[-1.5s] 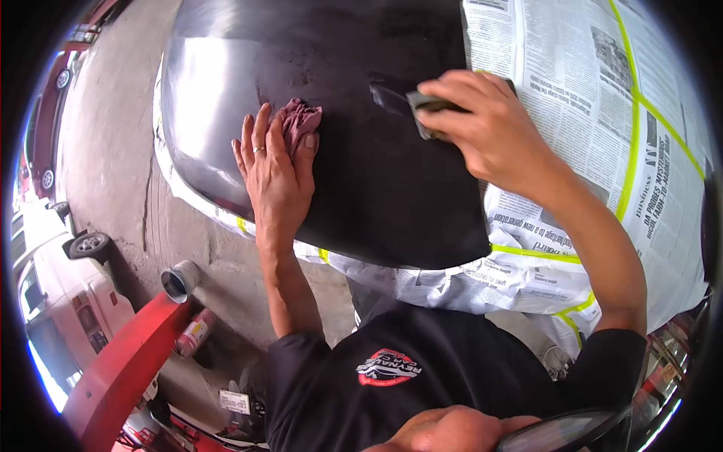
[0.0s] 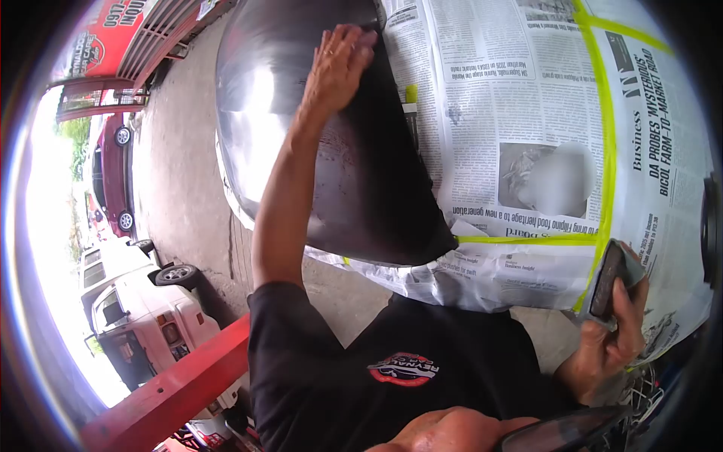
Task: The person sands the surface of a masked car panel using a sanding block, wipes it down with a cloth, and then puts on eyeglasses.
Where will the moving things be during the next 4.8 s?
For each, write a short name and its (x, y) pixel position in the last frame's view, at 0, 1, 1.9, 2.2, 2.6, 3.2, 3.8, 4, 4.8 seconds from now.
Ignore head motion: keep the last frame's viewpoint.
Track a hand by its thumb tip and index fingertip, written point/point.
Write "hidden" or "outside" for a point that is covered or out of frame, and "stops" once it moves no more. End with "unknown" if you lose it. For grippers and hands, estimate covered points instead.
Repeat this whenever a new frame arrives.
pink cloth: (364, 41) (329, 214) (421, 195) (288, 177) (236, 118) (273, 156) (261, 161) (259, 167) (220, 121)
sanding block wrapped in gray sandpaper: (610, 282) (538, 260) (448, 269) (404, 236) (419, 227) (300, 207) (305, 131) (296, 123) (330, 120)
left hand: (367, 49)/(358, 27) (339, 218)/(317, 205) (424, 210)/(409, 174) (291, 186)/(279, 168) (245, 118)/(242, 112) (277, 165)/(270, 148) (262, 173)/(260, 152) (258, 175)/(263, 154) (222, 126)/(218, 118)
right hand: (593, 315)/(613, 282) (536, 297)/(560, 224) (437, 296)/(474, 226) (392, 260)/(424, 205) (404, 246)/(436, 206) (293, 228)/(307, 194) (303, 140)/(307, 121) (294, 127)/(302, 109) (324, 123)/(339, 111)

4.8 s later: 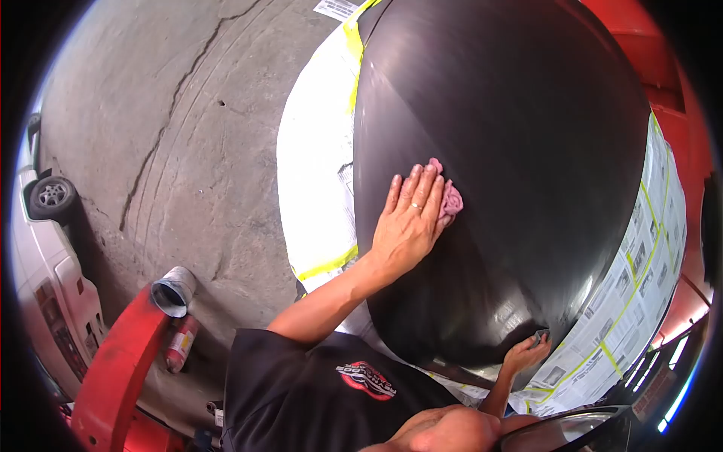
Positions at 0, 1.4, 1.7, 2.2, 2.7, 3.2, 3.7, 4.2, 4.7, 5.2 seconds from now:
pink cloth: (447, 197) (468, 174) (372, 54) (506, 139) (589, 296) (444, 13) (613, 139) (625, 224) (454, 21) (597, 298)
left hand: (446, 213)/(438, 174) (466, 186)/(476, 153) (389, 47)/(358, 33) (499, 159)/(509, 133) (584, 319)/(597, 307) (454, 22)/(454, 8) (610, 156)/(617, 145) (617, 246)/(623, 234) (471, 24)/(453, 7) (581, 319)/(595, 307)

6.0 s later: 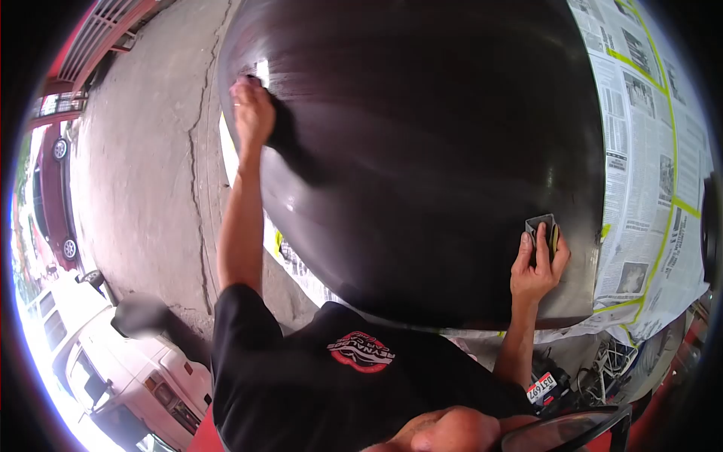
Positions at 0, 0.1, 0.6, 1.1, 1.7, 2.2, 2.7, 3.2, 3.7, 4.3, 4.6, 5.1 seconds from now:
pink cloth: (247, 84) (308, 91) (369, 133) (267, 161) (261, 91) (598, 197) (307, 145) (213, 268) (275, 340) (222, 299) (182, 258) (122, 171)
sanding block wrapped in gray sandpaper: (542, 232) (541, 232) (542, 232) (374, 119) (555, 171) (635, 289) (594, 265) (550, 274) (455, 383) (268, 310) (248, 265) (206, 228)
left hand: (259, 85)/(249, 76) (338, 117)/(325, 85) (398, 163)/(389, 129) (295, 171)/(269, 154) (271, 103)/(259, 83) (594, 242)/(606, 211) (338, 164)/(319, 133) (208, 270)/(209, 252) (269, 325)/(277, 328) (224, 301)/(226, 294) (197, 289)/(201, 287) (122, 161)/(128, 154)
right hand: (527, 232)/(541, 220) (527, 232)/(541, 220) (527, 232)/(542, 219) (380, 130)/(365, 117) (548, 184)/(551, 167) (624, 293)/(636, 284) (581, 265)/(595, 255) (535, 278)/(553, 262) (444, 386)/(457, 376) (255, 307)/(293, 283) (235, 250)/(280, 243) (203, 207)/(228, 203)

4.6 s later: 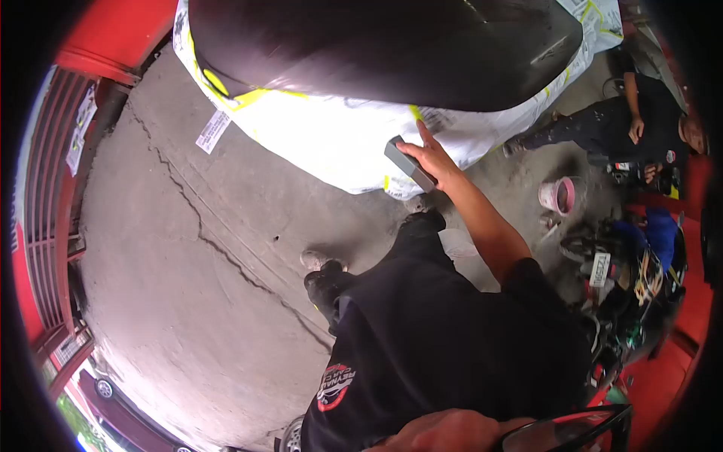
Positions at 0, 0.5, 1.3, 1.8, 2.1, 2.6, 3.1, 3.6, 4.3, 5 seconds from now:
pink cloth: (304, 308) (167, 287) (203, 211) (207, 205) (231, 223) (239, 221) stops
sanding block wrapped in gray sandpaper: (409, 163) (325, 201) (235, 218) (258, 198) (281, 108) (264, 83) (270, 86) (263, 84) (260, 82) (270, 86)
left hand: (341, 333)/(342, 328) (159, 276)/(161, 266) (203, 207)/(205, 216) (207, 201)/(206, 210) (230, 226)/(225, 223) (238, 229)/(236, 223) (234, 227)/(233, 221) (237, 232)/(236, 224) (236, 224)/(234, 219) (234, 225)/(233, 220)
right hand: (395, 140)/(415, 122) (307, 179)/(329, 159) (221, 216)/(234, 212) (251, 201)/(257, 189) (279, 116)/(271, 104) (262, 89)/(257, 83) (268, 93)/(264, 85) (259, 92)/(259, 87) (254, 91)/(251, 85) (268, 90)/(257, 83)

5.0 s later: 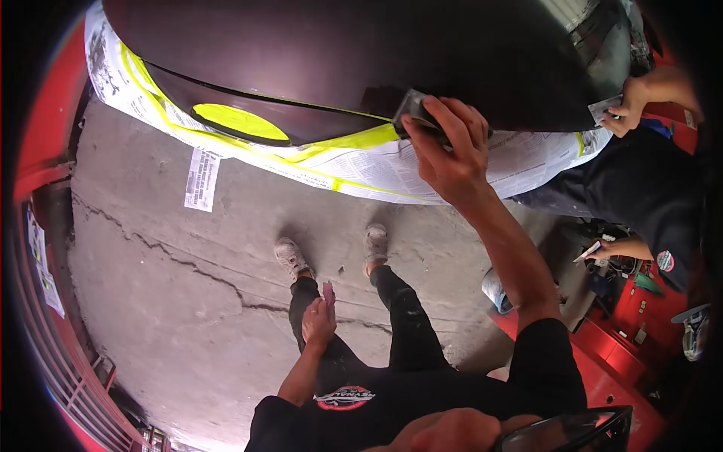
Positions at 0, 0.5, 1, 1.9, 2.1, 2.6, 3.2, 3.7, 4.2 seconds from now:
pink cloth: (328, 295) (327, 292) (330, 293) (274, 29) (368, 46) (445, 62) (378, 160) (352, 265) (344, 297)
sanding block wrapped in gray sandpaper: (425, 116) (402, 112) (398, 111) (430, 300) (451, 290) (449, 284) (429, 268) (238, 123) (188, 88)
left hand: (330, 303)/(325, 298) (330, 304)/(325, 297) (332, 303)/(327, 297) (303, 51)/(266, 15) (410, 75)/(369, 32) (475, 106)/(465, 65) (390, 168)/(374, 137) (349, 305)/(347, 305) (342, 293)/(345, 294)
right hand: (406, 121)/(391, 110) (389, 125)/(392, 119) (386, 126)/(387, 119) (423, 309)/(425, 295) (439, 299)/(444, 285) (438, 292)/(441, 277) (419, 278)/(422, 257) (259, 138)/(217, 126) (207, 101)/(181, 99)

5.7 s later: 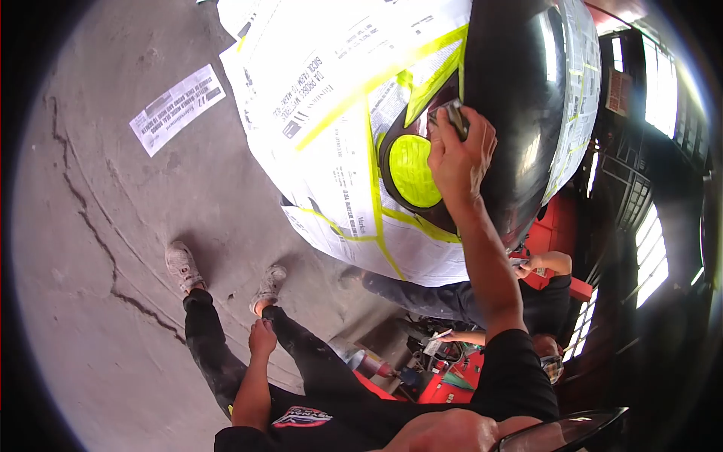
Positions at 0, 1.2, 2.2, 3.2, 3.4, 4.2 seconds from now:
pink cloth: (267, 325) (258, 325) (442, 142) (333, 72) (345, 50) (356, 52)
sanding block wrapped in gray sandpaper: (451, 119) (448, 123) (352, 276) (241, 181) (241, 183) (261, 181)
left hand: (268, 319)/(263, 319) (259, 318)/(255, 320) (443, 166)/(448, 129) (330, 86)/(375, 64) (351, 50)/(370, 39) (369, 58)/(391, 36)
right hand: (434, 122)/(443, 109) (436, 120)/(438, 110) (344, 276)/(352, 258) (251, 167)/(239, 162) (243, 178)/(243, 176) (262, 177)/(272, 165)

